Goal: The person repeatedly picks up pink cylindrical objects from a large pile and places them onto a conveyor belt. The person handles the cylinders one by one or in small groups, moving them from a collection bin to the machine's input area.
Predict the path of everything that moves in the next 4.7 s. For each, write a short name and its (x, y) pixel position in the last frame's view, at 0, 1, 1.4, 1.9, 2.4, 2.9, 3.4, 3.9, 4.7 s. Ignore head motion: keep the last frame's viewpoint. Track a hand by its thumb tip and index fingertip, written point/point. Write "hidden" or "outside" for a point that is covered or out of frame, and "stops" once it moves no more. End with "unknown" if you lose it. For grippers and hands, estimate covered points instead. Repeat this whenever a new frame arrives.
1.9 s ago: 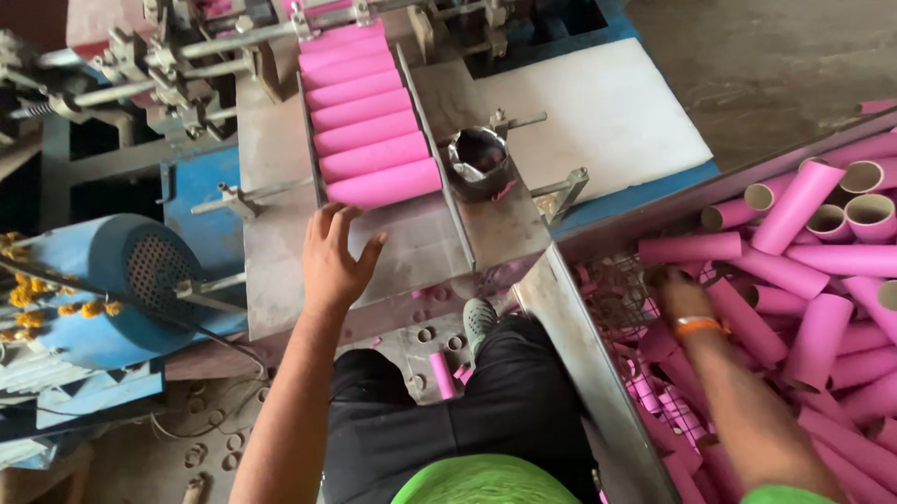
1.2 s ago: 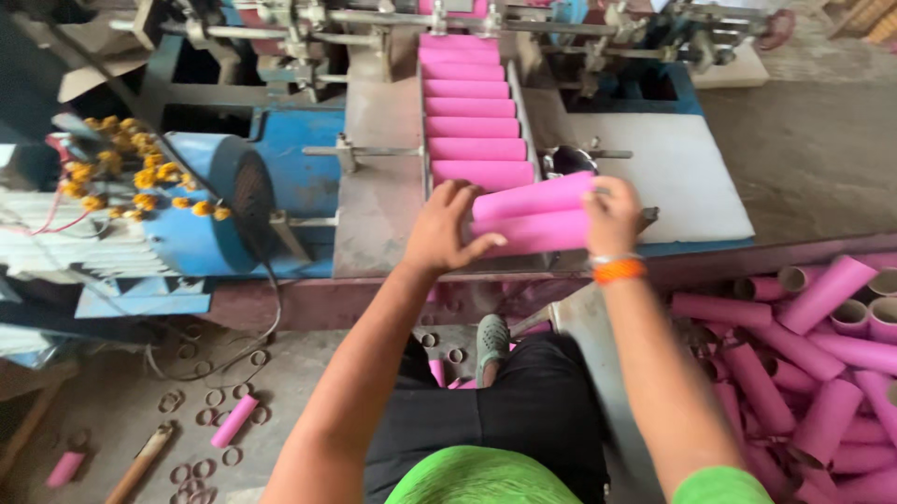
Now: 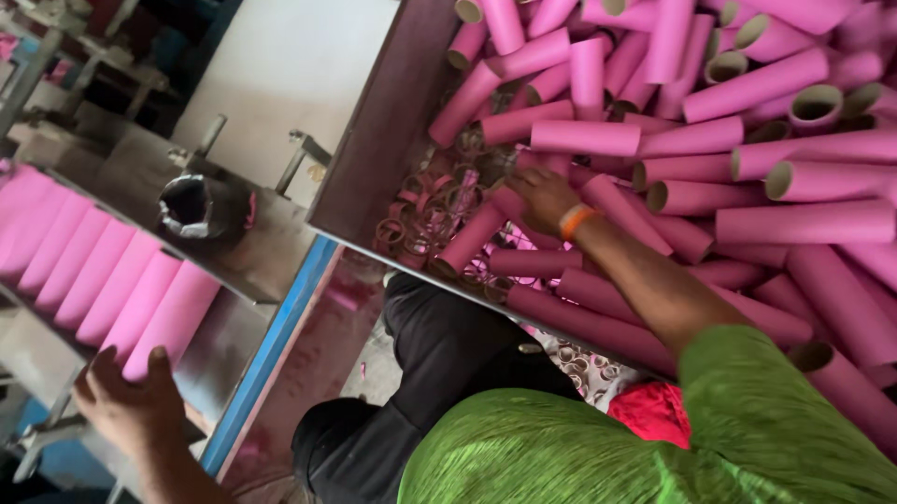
pair of pink tubes: (158, 314) (126, 304) (104, 309) (70, 280) (70, 280) (70, 280) hidden hidden hidden
pair of pink tubes: (479, 228) (483, 186) (271, 161) (178, 314) (145, 320) (141, 316) (139, 317) (90, 321) (89, 296)
pair of pink tubes: hidden hidden hidden hidden hidden (518, 126) (530, 157) (391, 90) (183, 325)
left hand: (159, 362)/(118, 364) (146, 367)/(96, 374) (125, 371)/(63, 378) (186, 373)/(135, 357) (164, 365)/(108, 356) (157, 362)/(115, 368) (144, 369)/(101, 374) (112, 377)/(64, 380) (196, 378)/(141, 368)
right hand: (522, 208)/(506, 182) (484, 159)/(462, 147) (253, 133)/(238, 98) (226, 184)/(229, 174) (578, 159)/(585, 148) (540, 130)/(538, 126) (517, 205)/(534, 177) (428, 77)/(418, 69) (391, 162)/(378, 153)

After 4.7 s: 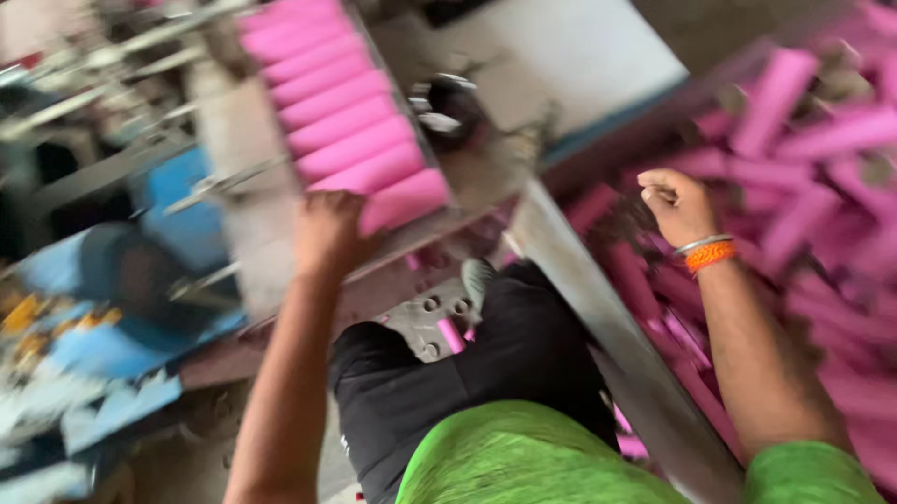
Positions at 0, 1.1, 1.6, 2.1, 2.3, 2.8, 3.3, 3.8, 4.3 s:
pair of pink tubes: (385, 188) (371, 171) (389, 167) (364, 135) (364, 135) (364, 135) (364, 135) hidden hidden
pair of pink tubes: hidden (716, 300) (749, 230) (428, 184) (417, 196) (375, 195) (351, 178) (367, 175) (380, 174)
pair of pink tubes: hidden hidden hidden hidden hidden hidden (642, 304) (666, 319) (689, 305)
left hand: (385, 234)/(360, 197) (386, 216)/(362, 197) (401, 221)/(371, 196) (416, 251)/(390, 199) (401, 253)/(379, 215) (400, 235)/(383, 194) (374, 215)/(350, 192) (387, 213)/(357, 182) (382, 217)/(345, 186)
right hand: (643, 191)/(641, 177) (671, 296)/(677, 288) (815, 236)/(821, 222) (467, 178)/(455, 165) (494, 179)/(475, 181) (739, 292)/(737, 284) (672, 343)/(668, 324) (592, 286)/(599, 281) (709, 281)/(695, 266)

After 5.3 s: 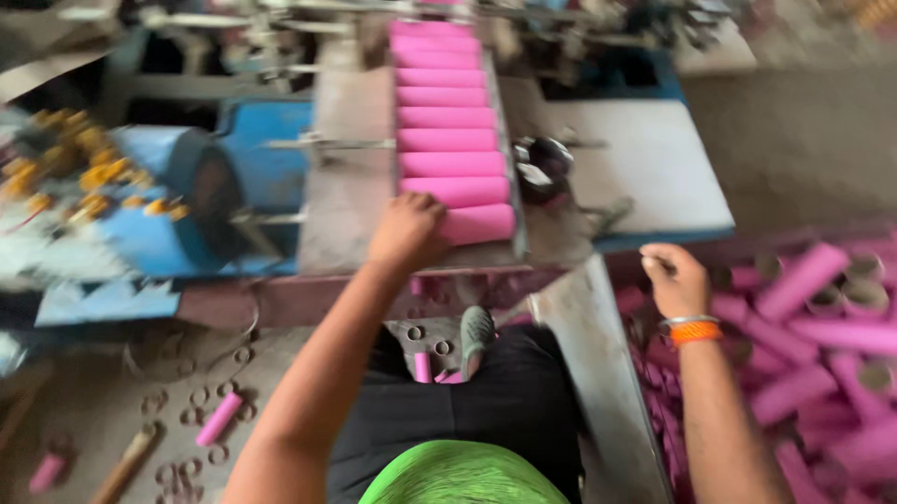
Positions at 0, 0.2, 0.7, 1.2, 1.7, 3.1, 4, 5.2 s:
pair of pink tubes: (460, 207) (464, 202) (482, 207) (485, 200) (471, 186) (488, 160) hidden hidden
pair of pink tubes: hidden hidden (598, 323) (690, 397) (795, 308) (465, 212) (479, 185) (463, 157)
left hand: (444, 242)/(441, 214) (447, 237)/(448, 205) (453, 234)/(447, 209) (456, 243)/(448, 220) (465, 230)/(454, 209) (468, 241)/(464, 197) (472, 223)/(463, 193) (450, 218)/(447, 199)
right hand: (643, 262)/(644, 253) (689, 350)/(691, 344) (632, 310)/(662, 293) (750, 407)/(767, 393) (870, 329)/(888, 323) (731, 417)/(737, 412) (681, 409)/(677, 404) (540, 221)/(536, 202)

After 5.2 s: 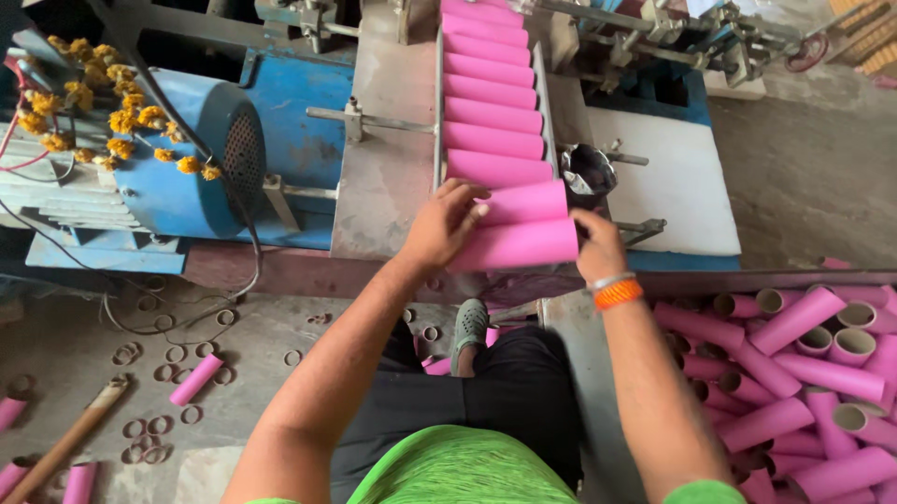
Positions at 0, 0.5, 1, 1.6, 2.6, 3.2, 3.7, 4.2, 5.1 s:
pair of pink tubes: (516, 225) (507, 210) (493, 212) (483, 185) (504, 184) (523, 143) (523, 143) hidden hidden
pair of pink tubes: hidden hidden hidden (619, 451) (752, 386) (513, 214) (480, 202) (467, 190) (489, 191)
left hand: (488, 215)/(487, 195) (472, 250)/(478, 212) (490, 221)/(487, 187) (456, 210)/(452, 196) (492, 225)/(482, 201) (513, 265)/(516, 220) (497, 246)/(511, 209) (483, 220)/(485, 195) (505, 234)/(503, 210)
right hand: (565, 230)/(564, 210) (623, 261)/(634, 240) (664, 472)/(677, 460) (673, 444)/(687, 439) (802, 427)/(813, 427) (563, 205)/(577, 190) (688, 388)/(712, 381) (688, 431)/(712, 421) (691, 413)/(706, 405)

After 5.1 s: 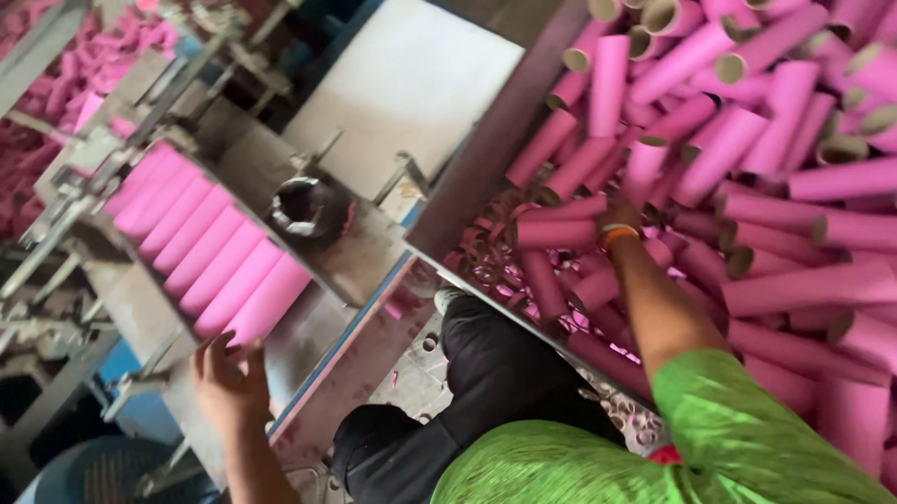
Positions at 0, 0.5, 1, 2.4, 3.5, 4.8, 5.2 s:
pair of pink tubes: (254, 295) (236, 288) (198, 257) (198, 257) hidden hidden hidden
pair of pink tubes: (561, 224) (492, 163) (249, 324) (231, 286) (158, 334) (108, 336) (108, 336)
pair of pink tubes: hidden hidden hidden (562, 213) (464, 104) (271, 265) (264, 296)
left hand: (258, 338)/(232, 331) (232, 340)/(202, 334) (283, 361)/(242, 340) (243, 338)/(208, 336) (243, 341)/(202, 335) (288, 363)/(212, 331) (298, 374)/(246, 344)
right hand: (596, 204)/(599, 185) (542, 129)/(545, 96) (289, 260)/(285, 248) (589, 199)/(588, 191) (454, 53)/(452, 61) (265, 190)/(259, 182) (257, 228)/(249, 211)

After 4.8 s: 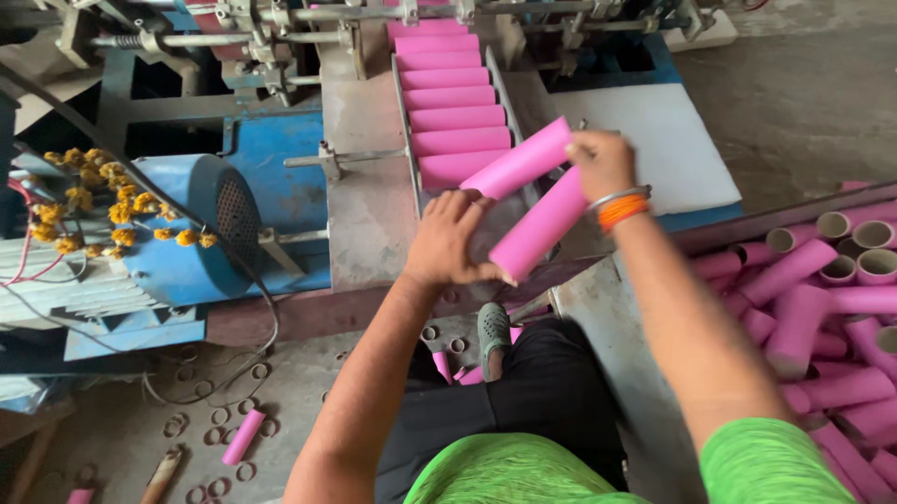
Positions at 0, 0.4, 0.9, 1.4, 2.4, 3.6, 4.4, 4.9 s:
pair of pink tubes: (530, 193) (486, 203) (475, 191) (480, 188) (484, 164) (478, 130) hidden hidden
pair of pink tubes: hidden hidden hidden (721, 413) (766, 340) (491, 195) (484, 178) (487, 155)
pair of pink tubes: hidden hidden hidden hidden hidden hidden (725, 405) (724, 374)
left hand: (507, 270)/(486, 198) (470, 278)/(470, 224) (447, 234)/(451, 197) (475, 217)/(459, 178) (480, 231)/(467, 197) (476, 247)/(476, 194) (456, 212)/(444, 187) (462, 214)/(452, 185)
right hand: (571, 145)/(573, 136) (524, 158)/(533, 143) (626, 220)/(629, 215) (652, 386)/(671, 358) (783, 337)/(793, 310) (588, 245)/(625, 209) (663, 361)/(666, 350) (756, 389)/(746, 374)

